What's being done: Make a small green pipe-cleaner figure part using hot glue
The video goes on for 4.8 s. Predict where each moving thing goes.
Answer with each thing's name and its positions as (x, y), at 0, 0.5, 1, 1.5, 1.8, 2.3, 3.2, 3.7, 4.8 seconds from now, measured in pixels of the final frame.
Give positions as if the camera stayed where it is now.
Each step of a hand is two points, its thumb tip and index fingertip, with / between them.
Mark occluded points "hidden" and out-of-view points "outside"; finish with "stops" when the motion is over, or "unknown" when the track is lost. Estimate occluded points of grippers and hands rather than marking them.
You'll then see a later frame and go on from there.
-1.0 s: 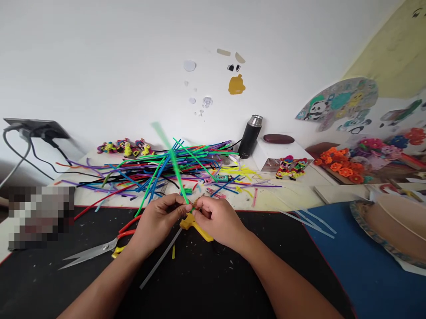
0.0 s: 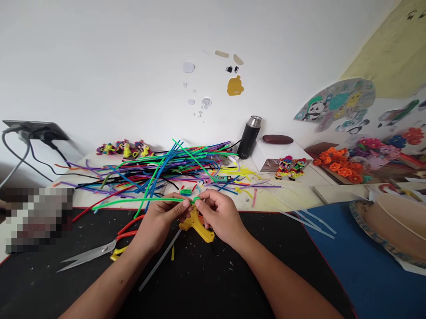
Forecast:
green pipe cleaner: (148, 199) (148, 179) (148, 192) (152, 197) (144, 187) (149, 193) (139, 205) (153, 192) (154, 186)
right hand: (195, 202)/(196, 204) (193, 215)/(196, 220) (194, 204)/(195, 205) (195, 204)/(197, 207) (195, 213)/(197, 215) (193, 205)/(194, 207) (194, 204)/(197, 203) (196, 206)/(198, 209) (195, 207)/(195, 211)

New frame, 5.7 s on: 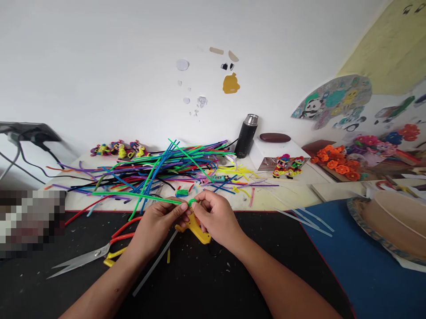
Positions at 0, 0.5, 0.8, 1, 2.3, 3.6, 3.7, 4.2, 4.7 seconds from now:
green pipe cleaner: (145, 197) (135, 196) (136, 195) (136, 194) (157, 179) (155, 183) (152, 185) (149, 184) (150, 188)
right hand: (191, 205)/(193, 205) (193, 207)/(195, 210) (193, 209)/(195, 211) (193, 211)/(193, 212) (190, 207)/(192, 208) (191, 208)/(190, 208) (192, 208)/(192, 210) (193, 214)/(192, 215) (191, 213)/(191, 215)

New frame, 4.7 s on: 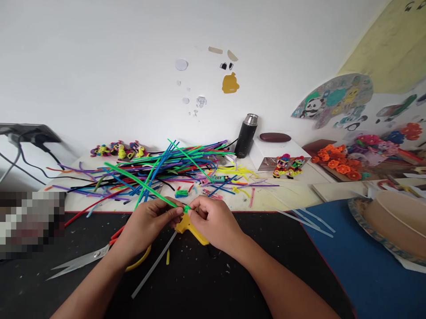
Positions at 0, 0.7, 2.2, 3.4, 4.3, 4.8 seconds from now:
green pipe cleaner: (149, 189) (155, 187) (144, 191) (138, 203) (156, 183) (156, 188)
right hand: (191, 213)/(190, 216) (191, 217)/(189, 220) (192, 215)/(192, 217) (190, 206)/(192, 207) (190, 216)/(192, 218) (191, 204)/(195, 206)

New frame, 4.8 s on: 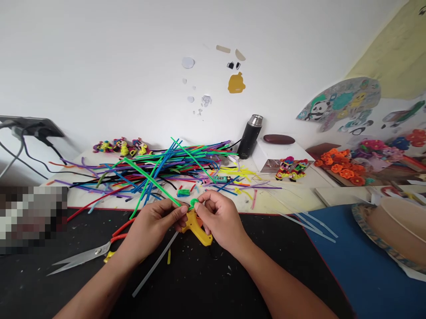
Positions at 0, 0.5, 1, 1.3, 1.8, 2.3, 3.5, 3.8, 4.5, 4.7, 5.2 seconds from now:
green pipe cleaner: (160, 187) (162, 188) (157, 187) (152, 186) (170, 180) (171, 177) (165, 180) (163, 184) (153, 197) (151, 195) (154, 194)
left hand: (192, 208)/(186, 219) (194, 212)/(189, 225) (192, 209)/(187, 223) (189, 204)/(182, 218) (189, 208)/(184, 220) (194, 212)/(183, 219) (190, 210)/(182, 217) (194, 217)/(188, 216) (194, 208)/(191, 213) (193, 208)/(189, 216) (192, 218)/(186, 220)
right hand: (194, 205)/(198, 206) (194, 205)/(198, 206) (193, 205)/(199, 206) (193, 211)/(196, 212) (191, 219)/(194, 220) (191, 213)/(195, 214) (193, 215)/(196, 217) (191, 219)/(195, 219) (195, 206)/(198, 210) (195, 210)/(197, 212) (192, 214)/(193, 216)

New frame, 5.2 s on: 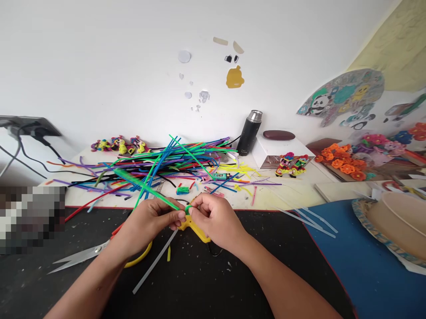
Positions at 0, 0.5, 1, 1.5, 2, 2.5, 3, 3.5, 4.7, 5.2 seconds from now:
green pipe cleaner: (152, 191) (151, 192) (173, 187) (159, 187) (157, 186) (155, 189) (155, 197) (151, 194) (165, 184) (173, 185)
left hand: (191, 215)/(185, 218) (192, 214)/(186, 219) (192, 215)/(182, 225) (189, 205)/(188, 206) (190, 205)/(184, 216) (191, 208)/(188, 208) (191, 204)/(190, 208) (190, 204)/(187, 214) (189, 206)/(183, 213) (190, 206)/(186, 215)
right hand: (191, 211)/(192, 213) (192, 210)/(192, 213) (188, 221)/(191, 222) (190, 205)/(193, 208) (193, 213)/(196, 215) (190, 208)/(192, 211) (193, 204)/(195, 206) (193, 209)/(195, 213) (187, 209)/(191, 211) (187, 206)/(190, 210)

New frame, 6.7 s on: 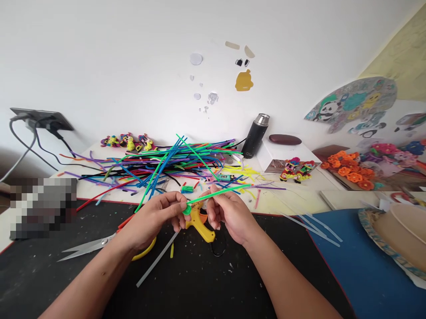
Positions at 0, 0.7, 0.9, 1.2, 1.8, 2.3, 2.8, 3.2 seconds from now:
left hand: (192, 203)/(186, 210) (197, 205)/(194, 210) (198, 209)/(197, 208) (198, 211)/(195, 213) (200, 212)/(193, 218) (198, 209)/(193, 213) (196, 208)/(191, 212) (187, 200)/(183, 203)
right hand: (209, 186)/(207, 205) (197, 199)/(196, 200) (200, 194)/(198, 202) (199, 194)/(197, 201) (198, 195)/(207, 220) (200, 193)/(207, 219) (200, 193)/(209, 221) (203, 192)/(197, 199)

